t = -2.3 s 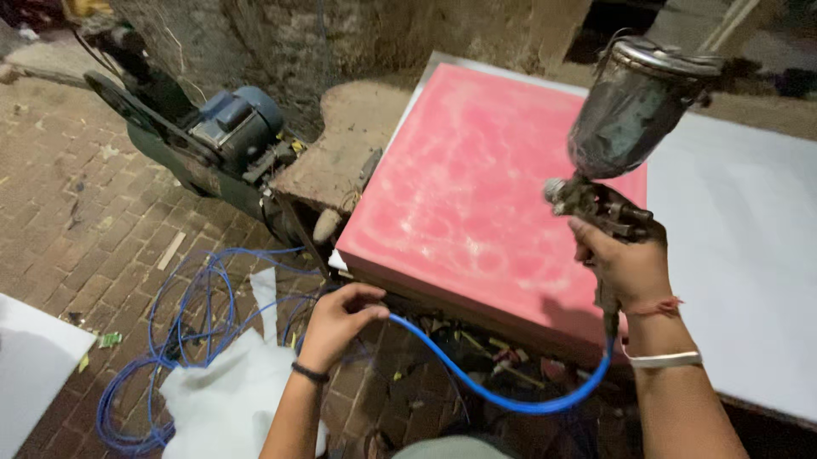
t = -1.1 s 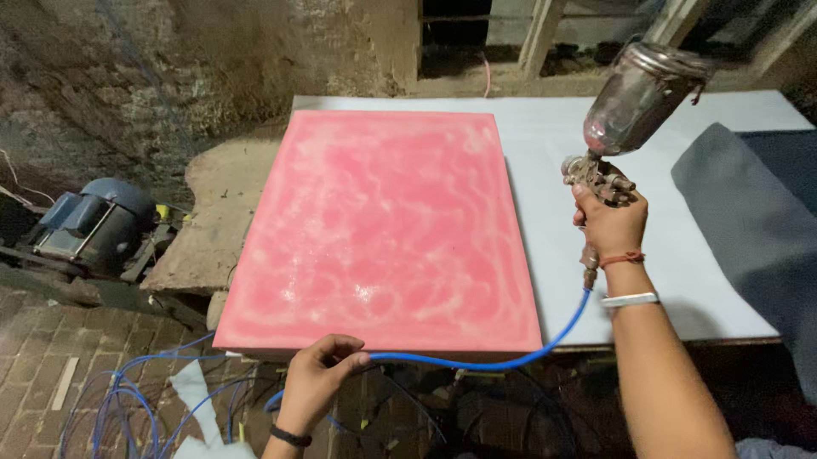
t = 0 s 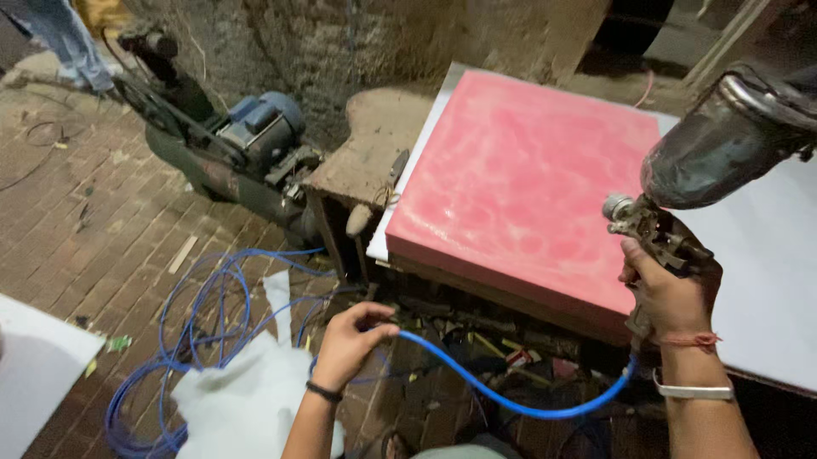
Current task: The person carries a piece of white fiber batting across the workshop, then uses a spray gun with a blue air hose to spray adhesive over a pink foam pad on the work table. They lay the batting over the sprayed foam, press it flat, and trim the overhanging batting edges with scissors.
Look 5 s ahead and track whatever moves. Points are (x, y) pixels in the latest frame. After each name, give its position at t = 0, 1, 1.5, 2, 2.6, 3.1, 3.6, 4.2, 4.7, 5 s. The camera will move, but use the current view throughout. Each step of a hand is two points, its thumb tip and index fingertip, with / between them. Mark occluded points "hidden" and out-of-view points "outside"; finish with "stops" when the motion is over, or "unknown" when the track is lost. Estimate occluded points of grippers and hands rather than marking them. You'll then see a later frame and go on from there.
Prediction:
metal spray gun with cup: (677, 198) outside outside (747, 122) (729, 123) (734, 139) stops
blue air hose: (517, 408) outside (781, 322) (758, 251) (738, 242) (183, 341) stops
large white fiber batting sheet: (249, 402) (249, 402) (249, 402) (249, 402) (249, 402) (249, 402) (249, 402) (249, 402) (249, 402) outside
left hand: (393, 330)/(390, 316) (505, 375)/(514, 358) (779, 282)/(752, 251) (674, 240)/(660, 210) (666, 243)/(649, 216) (710, 196)/(682, 189) (755, 398)/(650, 314) outside outside outside
right hand: (627, 241)/(630, 236) outside (789, 182)/(778, 175) (727, 145)/(720, 141) (721, 140)/(737, 135) (742, 254)/(725, 254) (696, 293)/(650, 306) outside outside outside

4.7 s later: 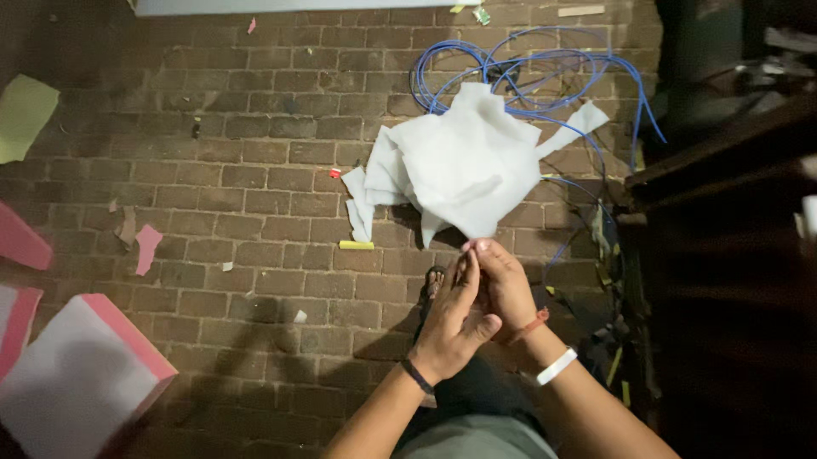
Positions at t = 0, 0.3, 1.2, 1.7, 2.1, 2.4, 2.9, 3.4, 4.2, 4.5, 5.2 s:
large white fiber batting sheet: (470, 163) (466, 166) (475, 178) (479, 255) (541, 304) outside outside (781, 448) outside outside outside
left hand: (496, 320)/(476, 250) (418, 217)/(417, 205) (398, 198)/(394, 208) (429, 198)/(402, 152) outside (617, 253)/(627, 163) outside outside outside unknown
right hand: (485, 244)/(469, 253) (432, 187)/(434, 192) (461, 215)/(464, 203) (495, 448)/(512, 448) outside outside outside outside outside unknown

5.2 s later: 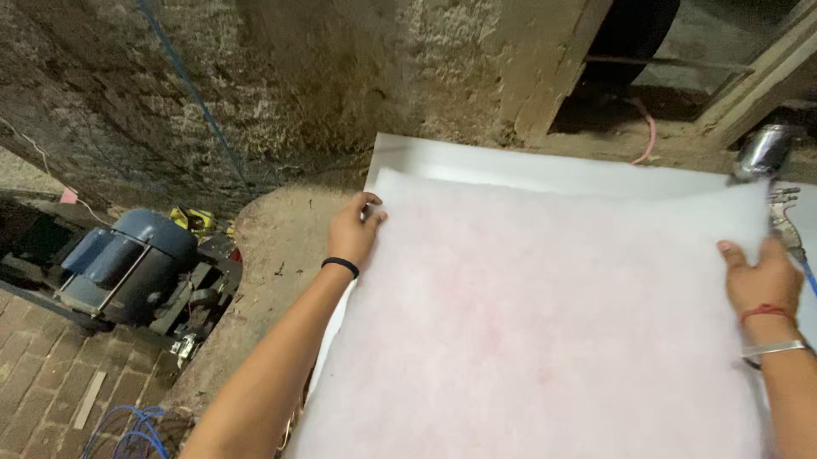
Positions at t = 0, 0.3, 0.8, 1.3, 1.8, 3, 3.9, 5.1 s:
large white fiber batting sheet: (543, 331) (535, 342) (511, 352) (501, 422) (512, 402) (479, 423) (512, 389) (512, 389)
left hand: (386, 211)/(374, 199) (378, 196)/(380, 186) (386, 192)/(353, 174) (267, 445)/(220, 409) outside outside (448, 343)/(401, 273) (452, 220)/(427, 170)
right hand: (718, 241)/(755, 257) (719, 230)/(762, 236) (719, 251)/(746, 259) outside outside outside (552, 349)/(581, 297) (638, 245)/(679, 228)

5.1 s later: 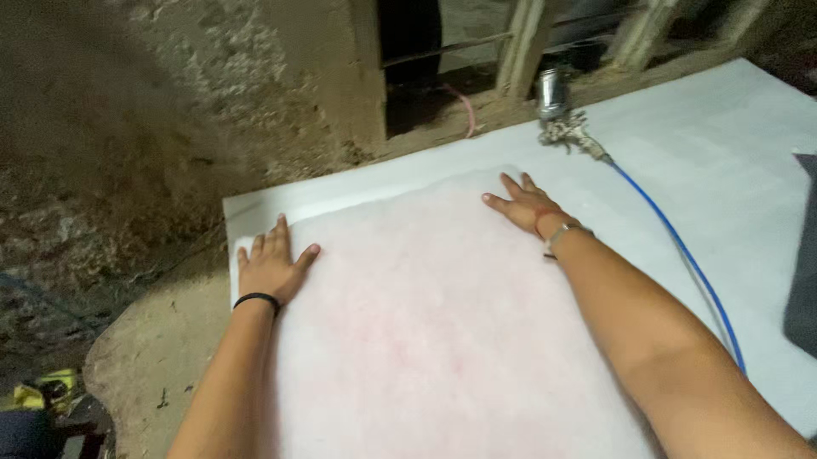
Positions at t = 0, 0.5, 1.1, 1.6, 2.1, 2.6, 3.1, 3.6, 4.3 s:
left hand: (325, 244)/(282, 208) (462, 342)/(430, 278) outside/(476, 445) outside outside outside outside outside outside
right hand: (486, 196)/(509, 170) (483, 248)/(505, 205) (568, 445)/(565, 364) outside/(561, 404) outside outside outside outside outside

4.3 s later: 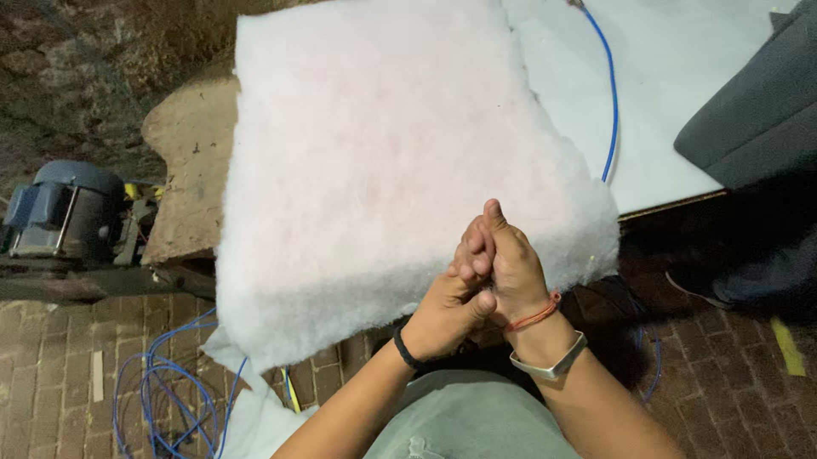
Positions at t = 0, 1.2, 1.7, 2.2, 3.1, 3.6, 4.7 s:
left hand: (486, 302)/(500, 259) (442, 402)/(487, 351) (558, 417)/(579, 387) (611, 418)/(607, 434) (507, 294)/(495, 242) (413, 210)/(486, 193) (529, 227)/(531, 182)
right hand: (501, 199)/(478, 241) (454, 291)/(437, 325) (591, 327)/(549, 339) (638, 341)/(603, 353) (508, 233)/(493, 249) (538, 208)/(537, 214) (513, 233)/(514, 273)

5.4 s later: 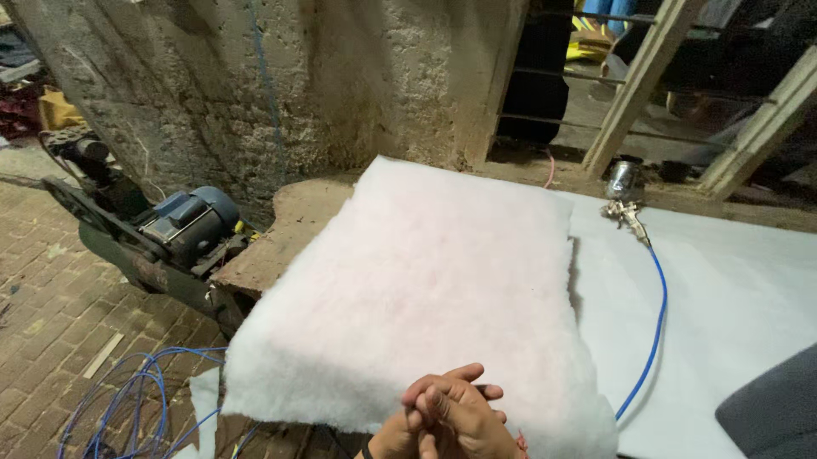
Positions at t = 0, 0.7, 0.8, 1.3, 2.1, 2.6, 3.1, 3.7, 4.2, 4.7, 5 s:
left hand: (432, 358)/(488, 358) (454, 412)/(539, 415) (441, 415)/(541, 415) outside/(552, 425) (443, 454)/(506, 400) outside/(421, 407) outside/(348, 386) (310, 454)/(330, 365) (258, 420)/(320, 351) (301, 437)/(289, 352) outside/(224, 410)
right hand: (430, 381)/(412, 396) (485, 426)/(446, 407) (497, 424)/(449, 412) (541, 444)/(520, 442) outside (505, 449)/outside (406, 394)/(377, 397) (372, 369)/(355, 374) (371, 364)/(351, 358) (339, 346)/(334, 339) (289, 386)/(286, 382)

